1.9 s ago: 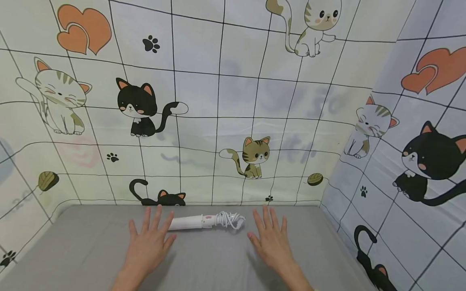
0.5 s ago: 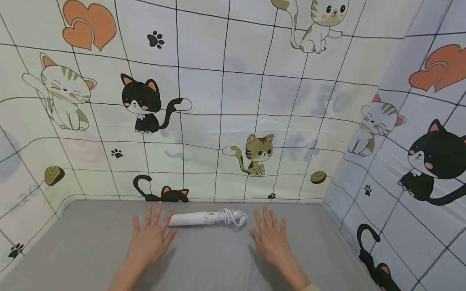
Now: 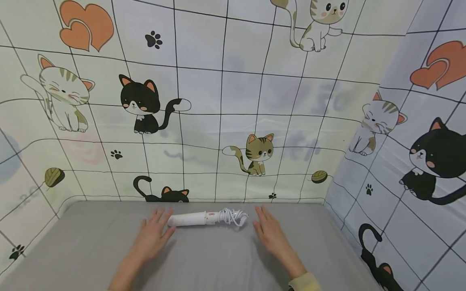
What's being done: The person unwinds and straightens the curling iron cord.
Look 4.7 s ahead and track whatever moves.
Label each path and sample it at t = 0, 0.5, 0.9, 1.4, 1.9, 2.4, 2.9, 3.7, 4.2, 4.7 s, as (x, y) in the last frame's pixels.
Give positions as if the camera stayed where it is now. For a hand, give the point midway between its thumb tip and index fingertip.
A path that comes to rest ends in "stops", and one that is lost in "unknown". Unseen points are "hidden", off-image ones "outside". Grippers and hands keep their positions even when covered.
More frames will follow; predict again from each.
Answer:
right hand: (258, 215) (255, 218) (251, 216) (247, 217) (246, 220) (246, 220) (253, 219) (256, 215) (257, 218) (257, 220)

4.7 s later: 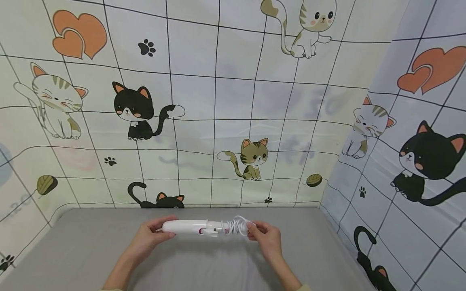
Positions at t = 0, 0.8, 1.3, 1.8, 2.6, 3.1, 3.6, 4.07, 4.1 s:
right hand: (252, 224) (255, 217) (255, 224) (256, 228) (258, 227) (259, 229) stops

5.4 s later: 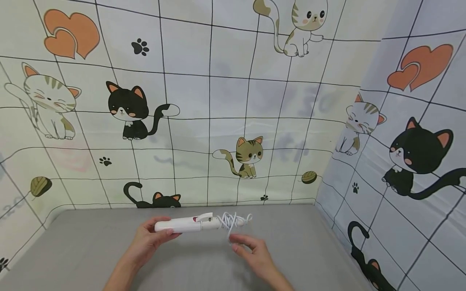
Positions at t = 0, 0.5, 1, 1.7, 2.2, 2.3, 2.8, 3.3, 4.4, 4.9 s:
white curling iron with cord: (199, 224) (199, 224) (194, 226) (187, 230) (181, 231) (182, 231) (186, 232) stops
left hand: (175, 226) (175, 227) (169, 229) (160, 232) (156, 233) (156, 234) (160, 235) stops
right hand: (234, 242) (230, 246) (245, 241) (263, 233) (275, 232) (277, 231) (273, 238) (263, 238) (236, 251) (239, 250)

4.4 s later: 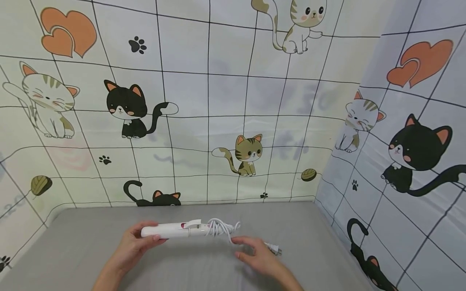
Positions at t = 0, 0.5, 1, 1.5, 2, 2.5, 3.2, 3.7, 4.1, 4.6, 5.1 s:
right hand: (235, 248) (238, 247) (247, 242) (259, 236) (265, 238) (260, 242) (242, 245) (227, 251) (226, 254) (230, 253) (243, 244)

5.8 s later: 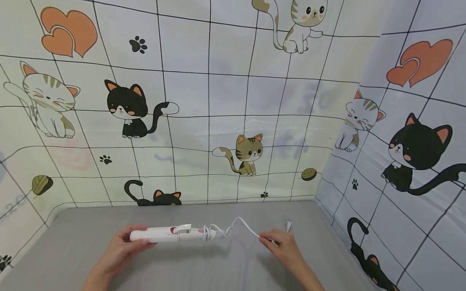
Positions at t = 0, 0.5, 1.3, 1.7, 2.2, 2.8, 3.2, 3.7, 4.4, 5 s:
white curling iron with cord: (178, 234) (176, 233) (176, 232) (175, 232) (177, 231) (178, 230) (177, 232) (175, 234) (174, 240) (164, 238)
left hand: (150, 236) (147, 237) (147, 235) (147, 236) (148, 236) (149, 235) (149, 235) (146, 236) (146, 240) (134, 240)
right hand: (263, 240) (260, 250) (254, 230) (243, 229) (229, 240) (228, 243) (231, 239) (234, 237) (240, 241) (262, 239)

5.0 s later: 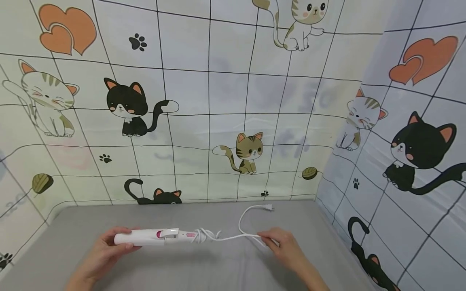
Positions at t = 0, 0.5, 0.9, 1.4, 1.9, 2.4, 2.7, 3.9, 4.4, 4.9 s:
right hand: (262, 238) (258, 242) (249, 237) (236, 242) (227, 249) (227, 248) (238, 246) (249, 237) (229, 247) (219, 251)

